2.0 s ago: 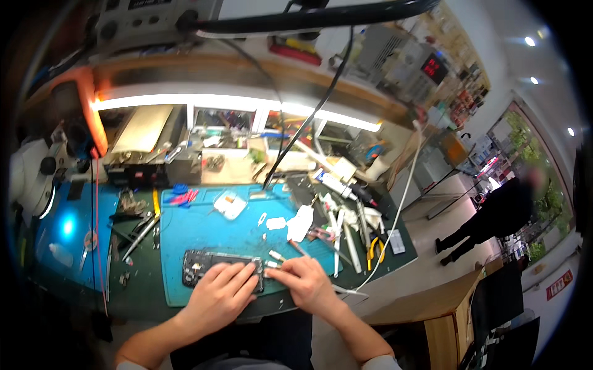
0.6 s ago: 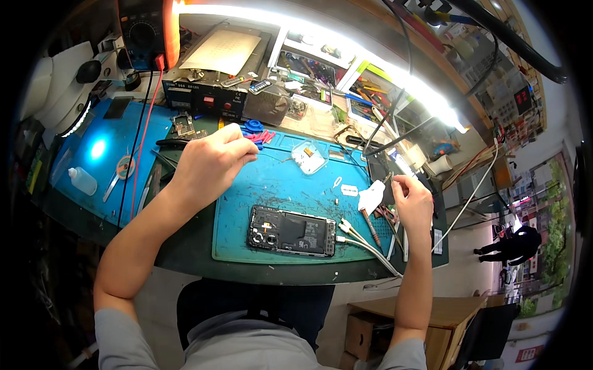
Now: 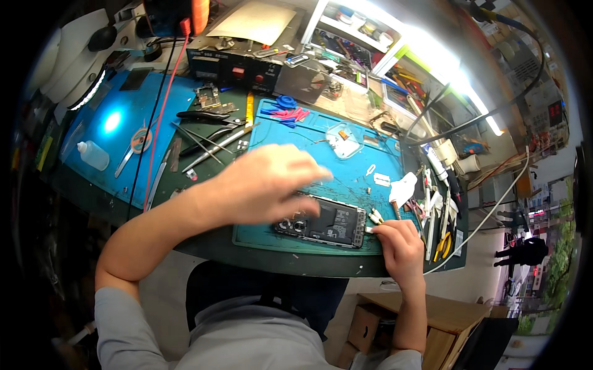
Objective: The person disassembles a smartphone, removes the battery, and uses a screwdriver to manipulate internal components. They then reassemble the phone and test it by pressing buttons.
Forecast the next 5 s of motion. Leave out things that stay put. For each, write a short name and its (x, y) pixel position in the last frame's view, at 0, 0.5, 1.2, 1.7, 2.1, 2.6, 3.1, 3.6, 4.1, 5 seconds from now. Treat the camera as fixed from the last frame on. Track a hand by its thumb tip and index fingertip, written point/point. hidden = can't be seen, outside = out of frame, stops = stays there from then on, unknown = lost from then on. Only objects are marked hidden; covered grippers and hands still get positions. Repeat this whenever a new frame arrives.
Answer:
white multi-head charging cable: (430, 271) (433, 269) (443, 270) (419, 274) (482, 264) stops
hollow dark phone mid-frame: hidden hidden hidden hidden hidden (445, 147) (336, 268) (227, 244) (194, 283) (180, 247)
white cleaning toothbrush: (432, 233) (432, 233) (432, 233) (432, 233) (432, 233) (432, 233) (432, 233) (452, 227) (256, 277) (293, 294)
left hand: (309, 213)/(329, 177) (306, 243)/(335, 220) (314, 203)/(327, 167) (290, 275)/(312, 272) (279, 308)/(309, 309) (274, 313)/(288, 289) (353, 284)/(359, 230) (261, 277)/(246, 174) (231, 304)/(190, 204) (177, 262)/(195, 186)
right hand: (382, 237)/(377, 228) (386, 241)/(372, 223) (449, 294)/(452, 279) (398, 302)/(402, 296) (432, 229)/(434, 225) (454, 154)/(455, 151) (391, 259)/(391, 254) (453, 246)/(456, 231) (274, 306)/(265, 283) (305, 317)/(302, 298)

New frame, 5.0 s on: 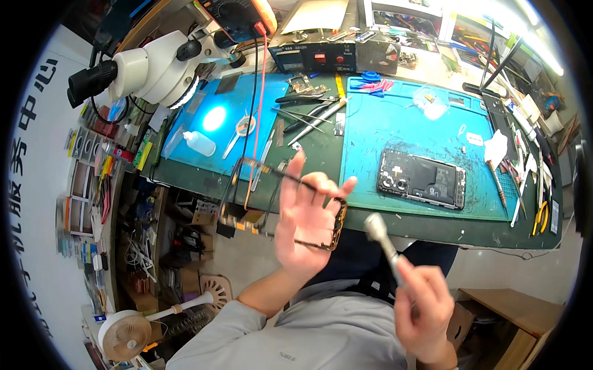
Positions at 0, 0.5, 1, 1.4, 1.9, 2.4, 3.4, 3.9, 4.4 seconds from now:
hollow dark phone mid-frame: (283, 203) (278, 197) (293, 187) (313, 191) (322, 189) (345, 219) (417, 293) (424, 180) (423, 184)
white cleaning toothbrush: (391, 254) (343, 283) (414, 223) (361, 235) (343, 260) (503, 183) (528, 193) stops
left hand: (278, 213)/(298, 152) (267, 214)/(300, 133) (271, 170)/(320, 139) (299, 161)/(342, 146) (305, 161)/(344, 147) (351, 214)/(379, 184) (415, 301)/(428, 211) (379, 204)/(372, 140) (385, 208)/(390, 144)
right hand: (401, 289)/(400, 261) (368, 302)/(354, 286) (418, 258)/(421, 233) (373, 257)/(367, 242) (370, 274)/(358, 264) (504, 206)/(508, 183) (440, 331)/(437, 291) (455, 216)/(459, 170) (451, 221)/(455, 171)

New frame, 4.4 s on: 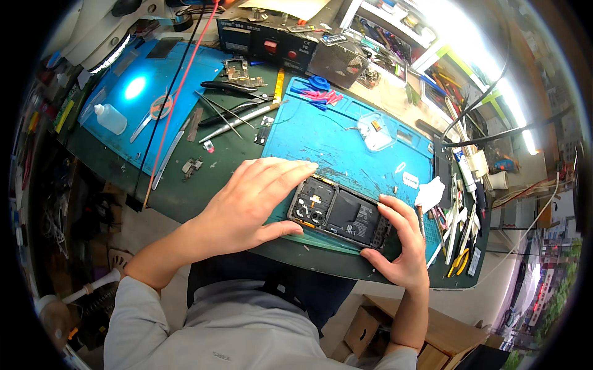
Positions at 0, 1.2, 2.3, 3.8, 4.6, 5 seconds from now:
black opened smartphone: (341, 215) (336, 211) (328, 210) (324, 210) stops
hollow dark phone mid-frame: (341, 215) (336, 211) (328, 210) (324, 210) stops
left hand: (294, 231)/(315, 168) (296, 227)/(308, 169) (293, 230)/(307, 178) (274, 265)/(290, 217) (293, 254)/(300, 178) (293, 247)/(302, 179)
right hand: (363, 252)/(379, 207) (337, 246)/(356, 190) (320, 238)/(333, 184) (317, 233)/(317, 176) stops

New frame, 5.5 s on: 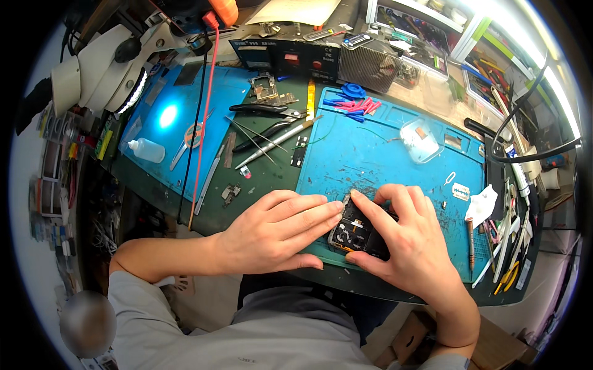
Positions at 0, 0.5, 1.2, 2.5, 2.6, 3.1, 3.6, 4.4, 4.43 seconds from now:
black opened smartphone: (363, 231) (365, 230) (367, 233) (388, 207) (393, 209) (401, 213) (404, 193) stops
hollow dark phone mid-frame: (363, 231) (365, 230) (367, 233) (388, 207) (393, 209) (401, 213) (409, 182) stops
left hand: (321, 265)/(336, 216) (308, 265)/(331, 228) (305, 255)/(330, 233) (359, 207)/(363, 195) (359, 207)/(363, 195) (377, 213)/(385, 204) (386, 175)/(392, 149) (378, 178)/(387, 157) (380, 177)/(389, 155)
right hand: (358, 255)/(359, 198) (361, 256)/(360, 198) (368, 259)/(365, 198) (410, 222)/(418, 207) (411, 222)/(420, 210) (411, 220)/(421, 212) (428, 197)/(433, 190) (427, 206)/(428, 189) (427, 205)/(428, 188)

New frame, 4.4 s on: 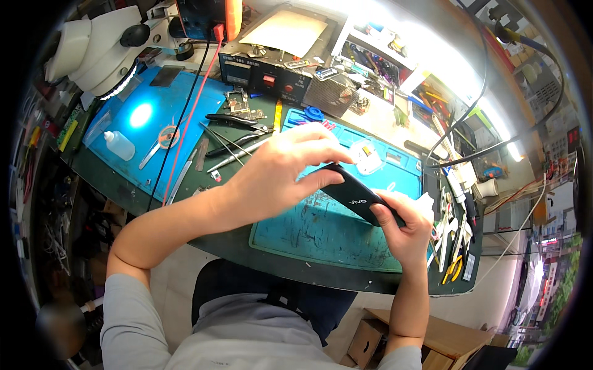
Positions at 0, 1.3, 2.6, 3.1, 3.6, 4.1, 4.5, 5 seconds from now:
black opened smartphone: (352, 194) (361, 195) (364, 194) (351, 193) (360, 199) (375, 231) (380, 237) (363, 223)
hollow dark phone mid-frame: (357, 188) (363, 189) (364, 194) (351, 193) (360, 199) (375, 231) (380, 237) (363, 223)
left hand: (336, 181)/(345, 163) (346, 197)/(345, 177) (313, 168)/(339, 179) (315, 174)/(331, 177) (336, 209)/(355, 183) (352, 244)/(370, 216) (363, 252)/(373, 225) (348, 182)/(356, 180)
right hand: (373, 206)/(373, 192) (372, 205)/(376, 196) (372, 220)/(367, 212) (359, 220)/(376, 199) (361, 205)/(370, 188) (377, 244)/(381, 218) (384, 248)/(380, 225) (380, 169)/(364, 166)

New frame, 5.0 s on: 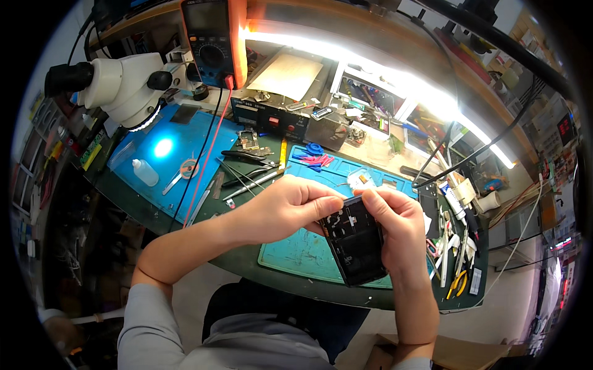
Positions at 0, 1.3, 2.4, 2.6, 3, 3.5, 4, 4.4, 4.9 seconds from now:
black opened smartphone: (356, 240) (346, 239) (336, 244) (337, 242) (339, 242) (335, 249) (338, 227) (330, 238) (337, 245)
hollow dark phone mid-frame: (356, 240) (346, 239) (336, 244) (337, 242) (339, 242) (335, 249) (338, 227) (330, 238) (337, 245)
left hand: (339, 206)/(349, 204) (321, 215)/(332, 208) (328, 226)/(328, 222) (327, 226)/(329, 219) (327, 220)/(329, 220) (322, 215)/(326, 221) (324, 226)/(326, 214) (325, 248)/(326, 230) (321, 244)/(321, 232)
right hand: (367, 193)/(355, 192) (343, 217)/(336, 218) (342, 229)/(333, 230) (343, 225)/(336, 230) (346, 226)/(338, 229) (342, 231)/(337, 230) (349, 243)/(352, 232) (344, 253)/(348, 239) (352, 264)/(360, 249)

